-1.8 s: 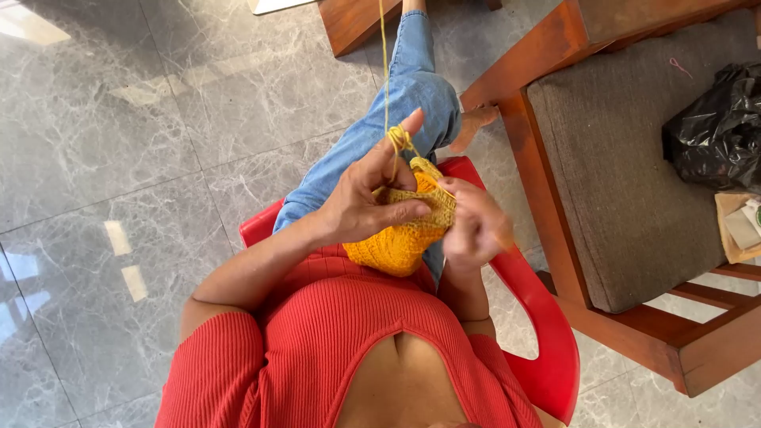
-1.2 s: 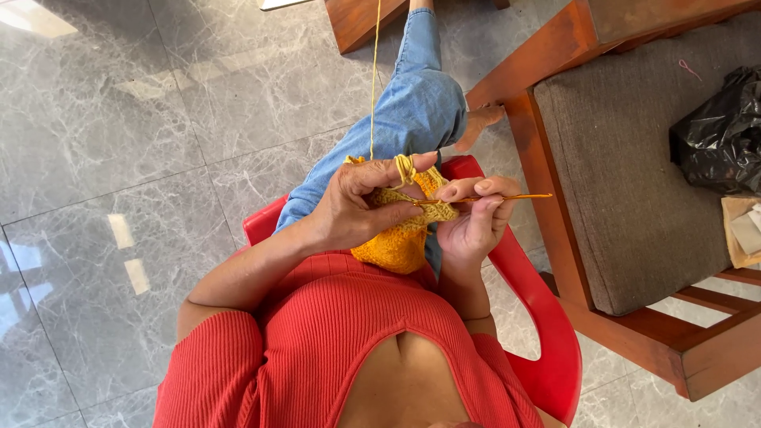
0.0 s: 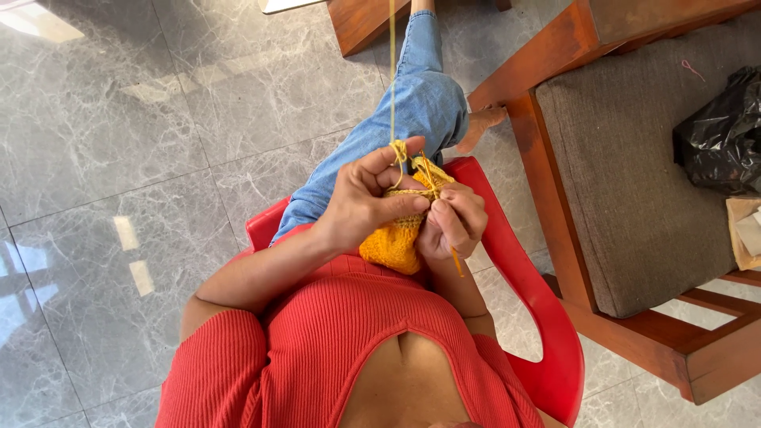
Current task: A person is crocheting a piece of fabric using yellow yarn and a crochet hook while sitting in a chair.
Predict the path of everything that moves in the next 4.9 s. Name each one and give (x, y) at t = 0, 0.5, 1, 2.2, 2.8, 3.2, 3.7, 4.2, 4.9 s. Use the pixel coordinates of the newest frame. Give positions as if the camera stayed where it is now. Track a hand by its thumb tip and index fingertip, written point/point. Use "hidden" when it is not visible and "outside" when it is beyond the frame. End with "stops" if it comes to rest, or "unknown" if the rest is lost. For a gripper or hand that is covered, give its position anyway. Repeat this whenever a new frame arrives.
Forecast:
orange crochet hook: (445, 222) (472, 215) (466, 205) (479, 221) (474, 213) (438, 210) (457, 210) (469, 221) (472, 228)
yellow yarn strand: (397, 151) (388, 160) (395, 157) (376, 128) (383, 133) (374, 135) (367, 127) (368, 128) (379, 148)
left hand: (430, 209)/(422, 143) (411, 207)/(411, 171) (421, 218)/(417, 176) (413, 226)/(395, 107) (412, 216)/(401, 114) (423, 195)/(389, 111) (413, 206)/(380, 102) (409, 205)/(382, 103) (401, 216)/(409, 136)
right hand: (432, 213)/(437, 206) (493, 215)/(487, 213) (476, 200)/(464, 199) (488, 225)/(478, 214) (482, 211)/(470, 204) (425, 199)/(430, 194) (467, 217)/(451, 206) (476, 223)/(468, 214) (485, 232)/(475, 223)

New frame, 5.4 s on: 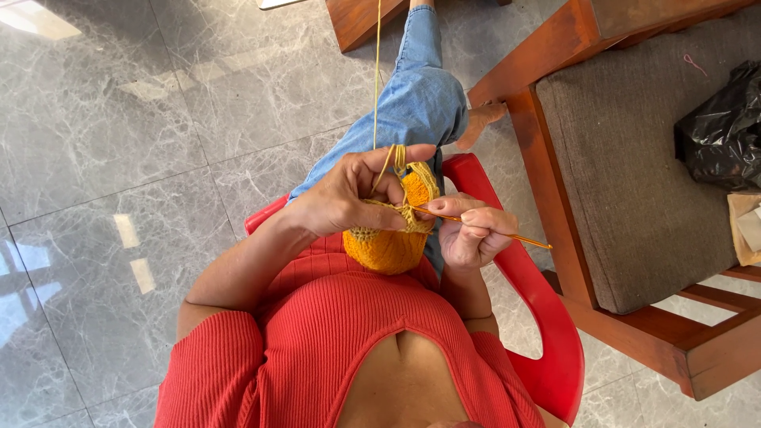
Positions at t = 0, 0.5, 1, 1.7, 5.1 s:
yellow-orange crocheted fabric: (390, 233) (390, 234) (388, 234) (392, 232) (409, 117)
orange crochet hook: (478, 226) (470, 235) (468, 235) (448, 199) (481, 51)
yellow yarn strand: (397, 156) (396, 153) (402, 162) (397, 147) (298, 231)
left hand: (406, 230)/(431, 146) (406, 233)/(426, 146) (394, 234)/(441, 163) (423, 214)/(423, 132) unknown
right hand: (485, 233)/(473, 219) (471, 245)/(463, 225) (473, 249)/(462, 232) (458, 197)/(442, 198) (482, 38)/(470, 38)

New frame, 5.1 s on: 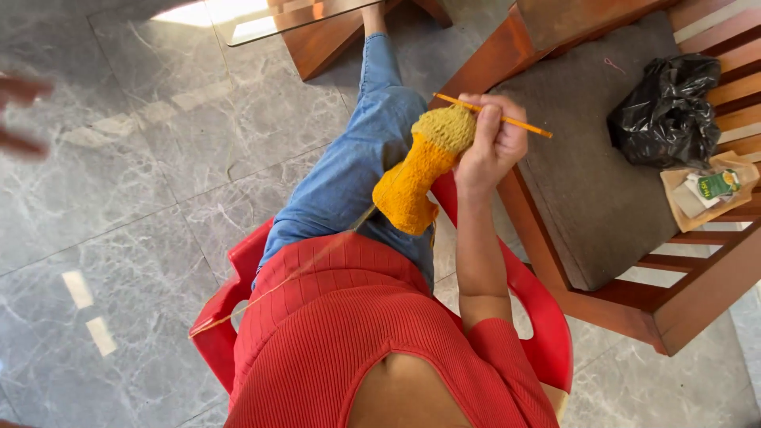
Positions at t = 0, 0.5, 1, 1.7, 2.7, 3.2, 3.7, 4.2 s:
yellow-orange crocheted fabric: (420, 166) (431, 208) (410, 180) (389, 185) (422, 198) (433, 206) stops
orange crochet hook: (492, 115) (563, 210) (473, 133) (488, 158) (492, 197) (502, 190) (496, 184) (497, 193)
yellow yarn strand: (303, 269) (313, 243) (343, 208) (379, 166) (429, 173) (458, 127) (443, 128) (443, 145)
right hand: (494, 105)/(483, 102) (545, 196)/(536, 193) (466, 121)/(457, 118) (499, 153)/(488, 154) (503, 192)/(488, 196) (517, 190)/(504, 187) (510, 190)/(501, 178) (517, 193)/(506, 185)

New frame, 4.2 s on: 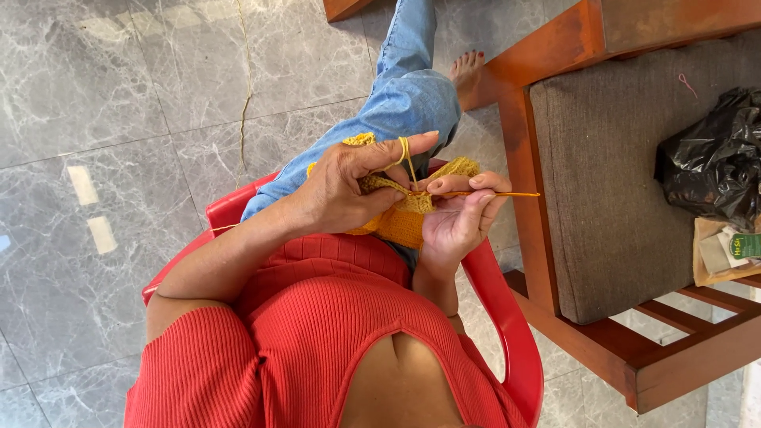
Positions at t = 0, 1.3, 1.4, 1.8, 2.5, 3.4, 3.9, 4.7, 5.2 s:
yellow-orange crocheted fabric: (398, 212) (403, 205) (408, 205) (400, 207) (397, 211) (397, 213) (404, 212) (417, 210) (416, 212)
orange crochet hook: (473, 194) (475, 212) (467, 227) (455, 200) (470, 194) (463, 199) (478, 224) (482, 214) (485, 217)
yellow yarn strand: (404, 147) (403, 158) (413, 163) (396, 123) (399, 136) (397, 110) (397, 114) (411, 150) (410, 155)
left hand: (404, 192)/(431, 131) (411, 175)/(426, 159) (409, 171)/(431, 150) (426, 188)/(425, 110) (414, 190)/(430, 139) (441, 205)/(416, 81) (421, 201)/(425, 95) (413, 203)/(437, 138) (421, 194)/(435, 133)
right hand: (495, 196)/(483, 184) (478, 209)/(469, 198) (466, 212)/(461, 200) (464, 214)/(459, 199) (494, 198)/(478, 190) (466, 204)/(464, 192) (488, 229)/(478, 218) (503, 219)/(491, 212) (504, 223)/(492, 215)

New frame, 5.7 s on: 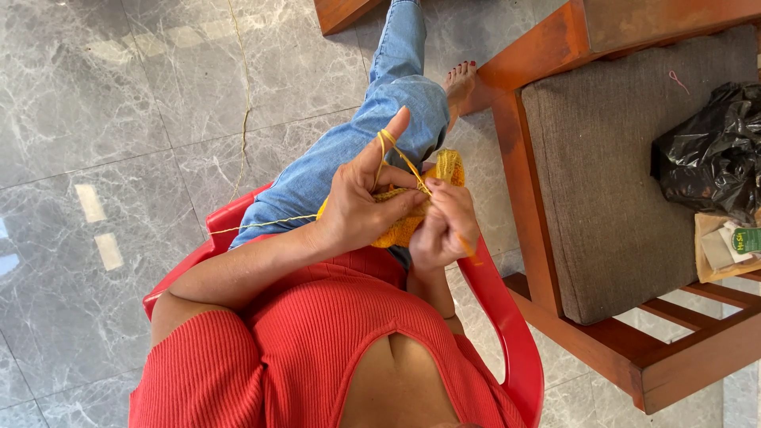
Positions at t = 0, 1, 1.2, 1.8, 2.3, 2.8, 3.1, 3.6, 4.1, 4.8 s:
yellow-orange crocheted fabric: (403, 219) (399, 213) (398, 213) (400, 215) (392, 217) (386, 225) (389, 224) (389, 225) (401, 217) (396, 219)
orange crochet hook: (445, 214) (456, 205) (458, 206) (444, 216) (458, 232) (460, 235) (458, 238) (459, 235) (454, 208) (468, 196)
yellow yarn strand: (384, 138) (383, 137) (381, 131) (377, 135) (381, 137) (395, 154) (400, 160) (399, 164) (408, 156) (400, 157)
left hand: (425, 197)/(405, 115) (409, 191)/(408, 122) (409, 191)/(405, 112) (405, 182)/(406, 118) (397, 191)/(411, 125) (396, 222)/(431, 155) (381, 216)/(423, 164) (377, 217)/(421, 172) (428, 219)/(439, 138) (427, 208)/(435, 148)
right hand: (439, 204)/(439, 198) (467, 214)/(458, 199) (468, 212)/(458, 198) (454, 232)/(453, 214) (462, 240)/(457, 224) (470, 242)/(459, 228) (463, 246)/(454, 231) (466, 243)/(455, 231) (464, 211)/(452, 201) (493, 201)/(481, 186)

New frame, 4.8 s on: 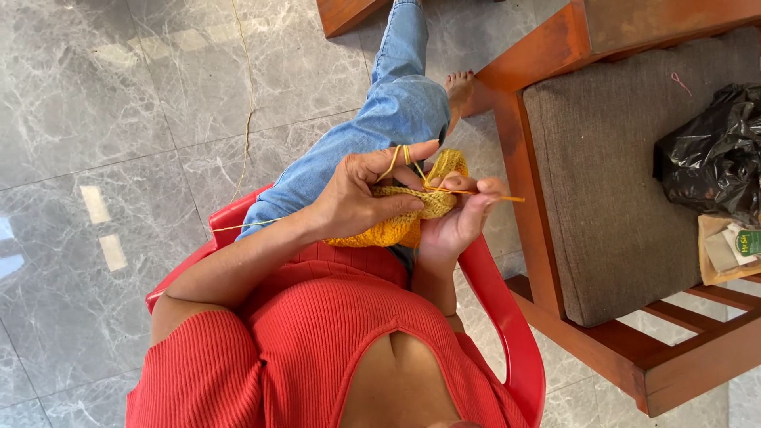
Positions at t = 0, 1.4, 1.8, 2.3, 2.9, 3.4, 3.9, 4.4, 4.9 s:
yellow-orange crocheted fabric: (400, 216) (396, 213) (398, 215) (393, 217) (391, 215) (411, 207) (407, 210) (407, 210) (413, 205)
orange crochet hook: (471, 194) (468, 222) (461, 203) (468, 204) (465, 214) (462, 215) (460, 203) (478, 223) (461, 205)
yellow yarn strand: (403, 155) (386, 136) (391, 152) (372, 189) (385, 139) (398, 135) (395, 135) (401, 153) (407, 145)
left hand: (431, 205)/(439, 145) (414, 197)/(419, 132) (411, 196)/(424, 159) (385, 189)/(359, 214) (398, 161)/(398, 130) (435, 204)/(415, 109) (420, 200)/(416, 118) (411, 194)/(430, 148) (427, 205)/(430, 136)
right hand: (496, 199)/(484, 184) (476, 225)/(474, 209) (472, 200)/(463, 193) (489, 201)/(475, 196) (483, 209)/(469, 206) (466, 216)/(467, 206) (478, 214)/(469, 199) (491, 226)/(487, 214) (471, 208)/(466, 199)

